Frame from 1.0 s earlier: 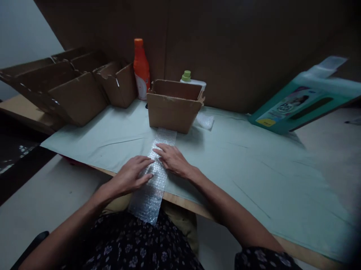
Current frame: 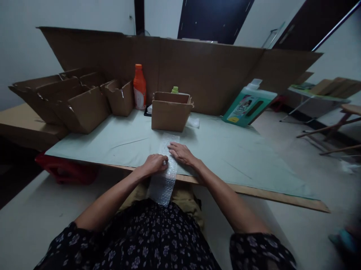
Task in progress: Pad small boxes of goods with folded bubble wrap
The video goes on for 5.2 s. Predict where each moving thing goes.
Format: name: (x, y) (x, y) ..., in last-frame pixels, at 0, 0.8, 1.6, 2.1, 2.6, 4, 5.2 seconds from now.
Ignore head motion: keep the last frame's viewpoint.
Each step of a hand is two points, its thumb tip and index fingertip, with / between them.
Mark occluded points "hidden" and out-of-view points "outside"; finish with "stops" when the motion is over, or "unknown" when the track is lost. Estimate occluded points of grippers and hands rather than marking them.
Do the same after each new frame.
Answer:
narrow bubble wrap strip: (168, 168) (167, 166) (168, 156) (169, 154) (171, 153) (169, 147) (180, 120)
left hand: (164, 165)/(166, 164) (164, 153)/(166, 149) (158, 147)/(162, 143) (163, 170)/(167, 160) (162, 161)/(168, 155) (164, 143)/(159, 141) (157, 121)/(163, 121)
right hand: (170, 152)/(166, 148) (184, 186)/(172, 177) (176, 157)/(174, 153) (173, 159)/(174, 147) (176, 163)/(174, 155) (175, 145)/(171, 142) (181, 115)/(182, 117)

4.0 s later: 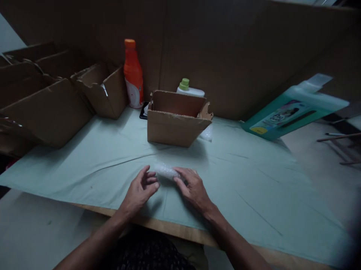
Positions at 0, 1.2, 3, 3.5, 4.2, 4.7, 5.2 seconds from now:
narrow bubble wrap strip: (166, 173) (184, 135) (232, 162) hidden hidden hidden hidden
cardboard box with red packets: (177, 120) (170, 139) (207, 160) (254, 157) (316, 152) stops
cardboard box with white and purple packs: (103, 90) (103, 90) (103, 90) (103, 90) (103, 90) (109, 93) (131, 115)
left hand: (157, 178)/(152, 164) (146, 152)/(157, 153) (185, 169)/(177, 156) (195, 189)/(202, 176) (167, 165)/(171, 155) (104, 82)/(106, 94) unknown
right hand: (174, 177)/(169, 171) (187, 133)/(189, 137) unknown

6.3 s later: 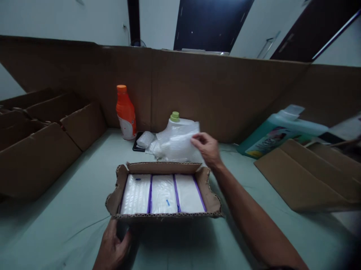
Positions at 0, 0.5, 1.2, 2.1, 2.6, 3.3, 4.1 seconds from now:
cardboard box with white and purple packs: (164, 194) (144, 190) (166, 163) (171, 164) stops
small bubble wrap sheet: (182, 143) (239, 212) hidden outside outside (105, 213) (105, 213)
square bubble wrap sheet: (178, 140) (230, 199) (256, 214) (256, 214) (256, 214) (235, 267) (170, 252)
left hand: (130, 222)/(127, 215) (132, 230)/(125, 214) (153, 188)/(144, 173) (178, 259)/(163, 222) (171, 261)/(165, 226) (161, 255)/(146, 200) outside/(128, 263)
right hand: (190, 141)/(192, 141) (256, 205)/(252, 199) (198, 192)/(194, 176) outside (216, 232)/(213, 218) outside (184, 214)/(181, 205)

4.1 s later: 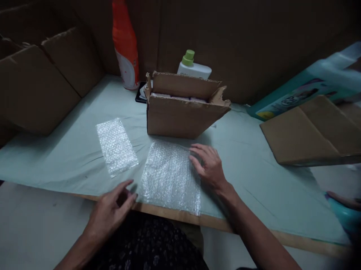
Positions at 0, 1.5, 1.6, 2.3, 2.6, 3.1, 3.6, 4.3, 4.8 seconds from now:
small bubble wrap sheet: (116, 146) (105, 155) (151, 215) (163, 238) (169, 196) (171, 190) (172, 191) (176, 169) (178, 168)
square bubble wrap sheet: (172, 176) (169, 178) (169, 178) (169, 178) (169, 178) (174, 164) (174, 171) (176, 167) (178, 167)
left hand: (139, 193)/(138, 181) (102, 166)/(95, 172) (118, 228)/(103, 223) (135, 214)/(128, 212) (146, 177)/(146, 173) (147, 172)/(150, 162) (146, 207)/(158, 182) (150, 159)/(150, 146) (158, 173)/(162, 166)
right hand: (187, 155)/(184, 149) (196, 192)/(191, 176) (194, 221)/(186, 160) (180, 230)/(172, 217) (198, 190)/(193, 179) (197, 188)/(194, 175) (202, 200)/(188, 196) (198, 175)/(204, 160) (195, 174)/(191, 168)

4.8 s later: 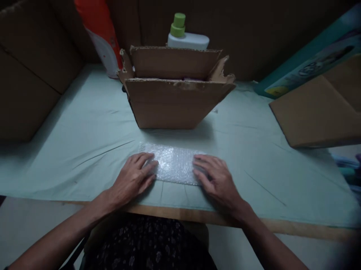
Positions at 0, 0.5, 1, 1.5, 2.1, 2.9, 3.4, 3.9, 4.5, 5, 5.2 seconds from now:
small bubble wrap sheet: (174, 164) (170, 175) (171, 186) (168, 185) (169, 187) (167, 187) (160, 193) (162, 184) (158, 191) (161, 174) (167, 173)
square bubble wrap sheet: (174, 163) (170, 176) (171, 186) (168, 186) (168, 188) (167, 187) (159, 192) (161, 182) (157, 188) (161, 172) (166, 173)
left hand: (152, 172)/(157, 163) (137, 164)/(138, 166) (150, 147)/(156, 142) (146, 147)/(151, 141) (149, 147)/(150, 149) (151, 209)/(164, 192) (149, 226)/(155, 216) (147, 195)/(148, 179) (145, 204)/(147, 186) (148, 176)/(143, 160) (148, 194)/(148, 176)
right hand: (194, 169)/(189, 162) (190, 171)/(193, 168) (190, 207)/(194, 187) (193, 206)/(200, 213) (196, 209)/(204, 219) (193, 204)/(201, 179) (197, 236)/(198, 200) (177, 196)/(180, 178) (165, 199)/(158, 193) (170, 185)/(161, 173) (172, 179)/(168, 166)

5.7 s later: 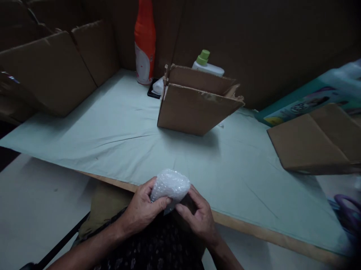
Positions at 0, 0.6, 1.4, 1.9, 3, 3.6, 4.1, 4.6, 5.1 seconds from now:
small bubble wrap sheet: (170, 187) (187, 180) (253, 127) (209, 127) (141, 88) (141, 99) stops
square bubble wrap sheet: (170, 187) (187, 180) (253, 127) (209, 127) (141, 88) (141, 99) stops
long bubble wrap strip: hidden hidden hidden hidden (231, 117) (295, 139) hidden (293, 192) (204, 163)
left hand: (170, 196)/(171, 186) (172, 201)/(175, 191) (174, 109)/(185, 93) (188, 154)/(182, 148) (138, 86)/(124, 86) (188, 162)/(182, 157) (220, 176)/(210, 172) unknown
right hand: (178, 202)/(175, 187) (182, 192)/(179, 185) (250, 145)/(249, 134) (201, 146)/(199, 149) (229, 123)/(230, 118) (310, 157)/(302, 158) unknown

